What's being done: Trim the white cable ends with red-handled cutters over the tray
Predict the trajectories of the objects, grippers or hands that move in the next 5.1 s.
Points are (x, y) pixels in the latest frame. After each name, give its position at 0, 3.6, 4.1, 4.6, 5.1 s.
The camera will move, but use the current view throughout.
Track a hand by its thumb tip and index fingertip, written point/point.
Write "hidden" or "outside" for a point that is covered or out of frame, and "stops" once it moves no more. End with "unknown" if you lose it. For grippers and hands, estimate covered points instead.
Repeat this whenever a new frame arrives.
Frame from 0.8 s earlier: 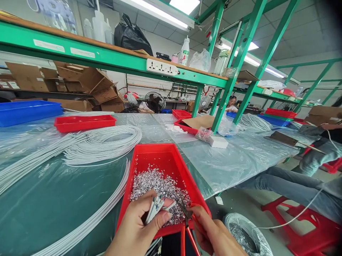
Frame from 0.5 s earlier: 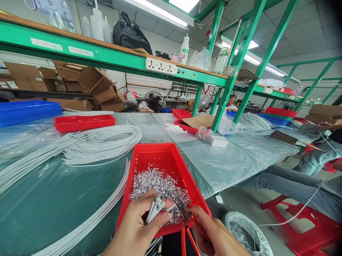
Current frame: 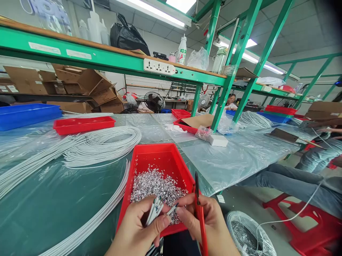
red-handled cutters: (199, 210) hidden hidden (197, 220) (196, 215)
left hand: (175, 210)/(169, 215) (172, 218)/(161, 222) (170, 218)/(164, 227) (171, 218)/(166, 222) (172, 217)/(166, 224)

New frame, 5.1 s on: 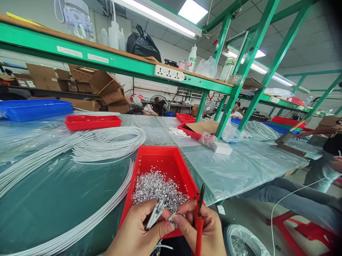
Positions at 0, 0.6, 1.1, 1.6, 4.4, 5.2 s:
red-handled cutters: (199, 219) (200, 219) (196, 209) (195, 213) (201, 213) (194, 208)
bunch of white cables: (156, 214) (157, 214) (157, 212) (157, 209) (153, 201) (154, 204)
left hand: (175, 218)/(169, 224) (175, 217)/(170, 223) (177, 218)/(171, 228) (175, 211)/(170, 218) (169, 199)/(165, 210) (174, 205)/(165, 211)
right hand: (174, 213)/(176, 217) (171, 216)/(178, 222) (172, 222)/(174, 211) (168, 220)/(179, 222) (180, 216)/(179, 211) (167, 207)/(175, 213)

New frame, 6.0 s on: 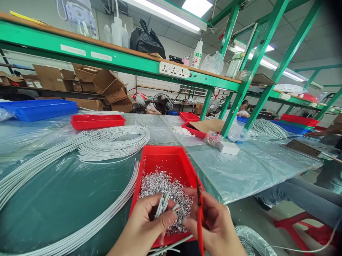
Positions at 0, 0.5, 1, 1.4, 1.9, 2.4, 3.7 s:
red-handled cutters: (200, 213) (187, 229) (188, 220) (200, 206) hidden hidden (205, 210)
left hand: (180, 207)/(175, 210) (178, 206)/(172, 213) (176, 204)/(174, 210) (175, 202)/(173, 206) (179, 201)/(173, 209) (181, 204)/(175, 213) (180, 208)/(175, 216)
right hand: (184, 225)/(186, 196) (195, 241)/(181, 218) (194, 219)/(193, 193) (184, 208)/(179, 200) unknown

